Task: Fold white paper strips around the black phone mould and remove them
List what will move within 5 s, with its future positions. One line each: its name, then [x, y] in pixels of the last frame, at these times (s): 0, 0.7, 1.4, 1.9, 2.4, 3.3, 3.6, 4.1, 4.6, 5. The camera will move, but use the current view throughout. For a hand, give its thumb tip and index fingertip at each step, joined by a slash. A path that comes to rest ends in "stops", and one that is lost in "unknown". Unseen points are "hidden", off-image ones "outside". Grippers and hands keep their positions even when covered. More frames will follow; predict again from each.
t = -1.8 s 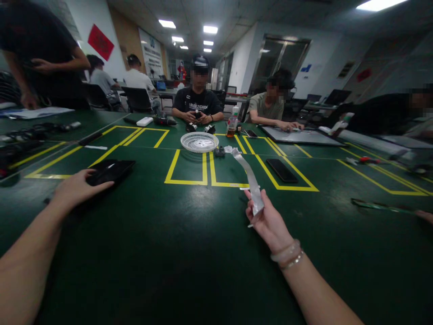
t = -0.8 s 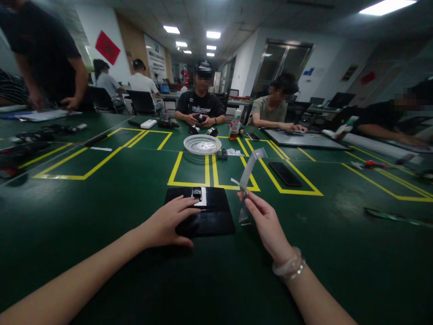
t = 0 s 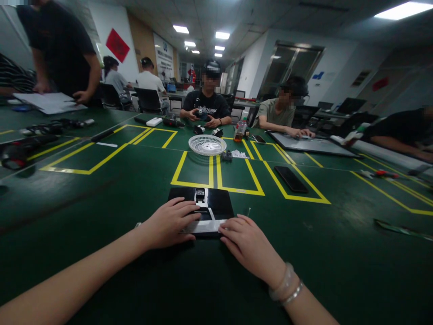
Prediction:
black phone mould: [200, 211] [202, 213] [193, 203] [94, 175] [68, 184] [68, 184] [68, 184] [66, 184] [111, 175] [194, 212]
white paper strip: [193, 227] [193, 225] [185, 216] [101, 176] [86, 183] [191, 219] [198, 206] [223, 194] [227, 194] [244, 184]
left hand: [193, 237]/[203, 216] [197, 235]/[203, 204] [187, 227]/[194, 194] [117, 175]/[108, 175] [102, 184]/[87, 191] [182, 224]/[189, 214] [158, 194]/[156, 172] [101, 185]/[94, 194] [129, 182]/[124, 174] [185, 240]/[195, 212]
right hand: [225, 237]/[216, 231] [228, 232]/[218, 226] [243, 216]/[235, 205] [242, 217]/[234, 205] [242, 217]/[233, 208] [225, 240]/[219, 230] [233, 224]/[228, 216] [243, 215]/[239, 204] [245, 211]/[244, 199] [260, 203]/[265, 187]

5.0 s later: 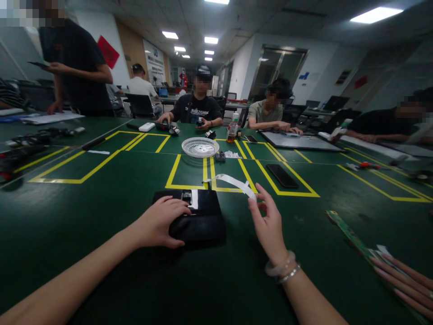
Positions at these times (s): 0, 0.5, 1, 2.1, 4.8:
black phone mould: [187, 214] [196, 220] [193, 221] [194, 219] hidden
white paper strip: [235, 183] [210, 194] [188, 215] [189, 230] hidden
left hand: [180, 242]/[190, 213] [187, 253]/[200, 218] [145, 180]/[157, 173] [183, 241]/[188, 238] unknown
right hand: [251, 200]/[255, 184] [239, 211]/[236, 195] [223, 227]/[214, 220] [218, 244]/[209, 237] [227, 225]/[223, 225]

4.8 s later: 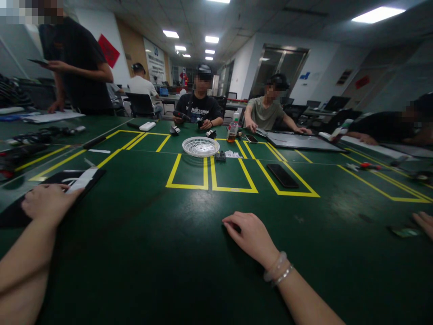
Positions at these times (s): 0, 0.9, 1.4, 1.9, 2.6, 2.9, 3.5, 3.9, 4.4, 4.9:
black phone mould: hidden [58, 193] hidden hidden [195, 218] [194, 217] [192, 216] [192, 217] [193, 217] [160, 191]
white paper strip: hidden [184, 225] [241, 186] [247, 187] [230, 173] [191, 206] [187, 229] [186, 228] [185, 229] [155, 201]
right hand: [227, 224]/[223, 224] [216, 236]/[207, 222] [247, 197]/[246, 191] [252, 195]/[249, 191] [241, 201]/[238, 190] [225, 220]/[217, 209] [214, 246]/[207, 232] [214, 244]/[207, 231] [221, 230]/[213, 221] [226, 225]/[219, 208]

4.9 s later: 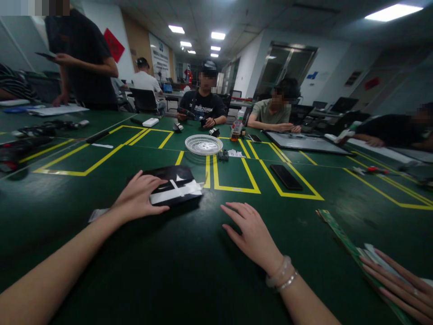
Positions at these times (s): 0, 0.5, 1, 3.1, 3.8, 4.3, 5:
black phone mould: [162, 188] [89, 178] [77, 183] [75, 184] [179, 211] [198, 221] [197, 219]
white paper strip: [157, 198] [98, 182] [90, 184] [217, 197] [221, 193] [218, 192] [189, 231]
left hand: [167, 207]/[167, 183] [117, 182]/[101, 178] [108, 182]/[83, 187] [105, 187]/[94, 193] [167, 237]/[177, 211] [188, 253]/[200, 226] [180, 234]/[190, 229]
right hand: [228, 225]/[221, 207] [230, 222]/[223, 208] [230, 223]/[223, 210] [237, 215]/[236, 204] [240, 212]/[242, 207] [236, 211]/[236, 201] [223, 243]/[216, 233]

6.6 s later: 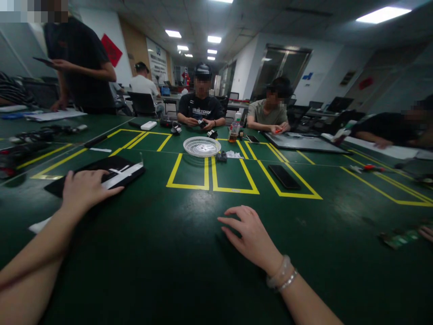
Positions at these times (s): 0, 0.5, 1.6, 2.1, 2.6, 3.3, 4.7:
black phone mould: [96, 178] [59, 190] [61, 190] [61, 190] [64, 190] [196, 225] [198, 226]
white paper strip: [105, 185] [77, 189] [189, 221] [225, 190] [230, 192] [234, 189] [192, 236]
left hand: [123, 185]/[106, 175] [97, 191]/[68, 198] [176, 220]/[188, 212] [132, 184]/[123, 177] [100, 188]/[76, 194] [188, 256]/[201, 222] [186, 239]/[193, 238]
right hand: [227, 228]/[218, 220] [228, 226]/[221, 220] [218, 239]/[206, 220] [241, 211]/[238, 198] [248, 211]/[243, 201] [247, 207]/[244, 198] [219, 247]/[215, 243]

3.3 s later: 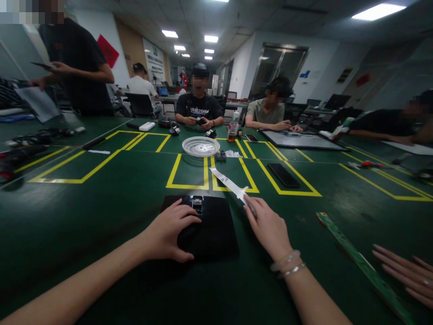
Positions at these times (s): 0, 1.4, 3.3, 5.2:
black phone mould: [197, 225] [199, 226] [60, 193] hidden
white paper strip: [234, 188] [192, 237] [79, 193] [252, 191]
left hand: [190, 257]/[202, 222] [187, 239]/[194, 238] [96, 187]/[78, 193] unknown
right hand: [248, 206]/[244, 197] [220, 247]/[216, 243] [229, 225]/[223, 220] [255, 197]/[252, 193]

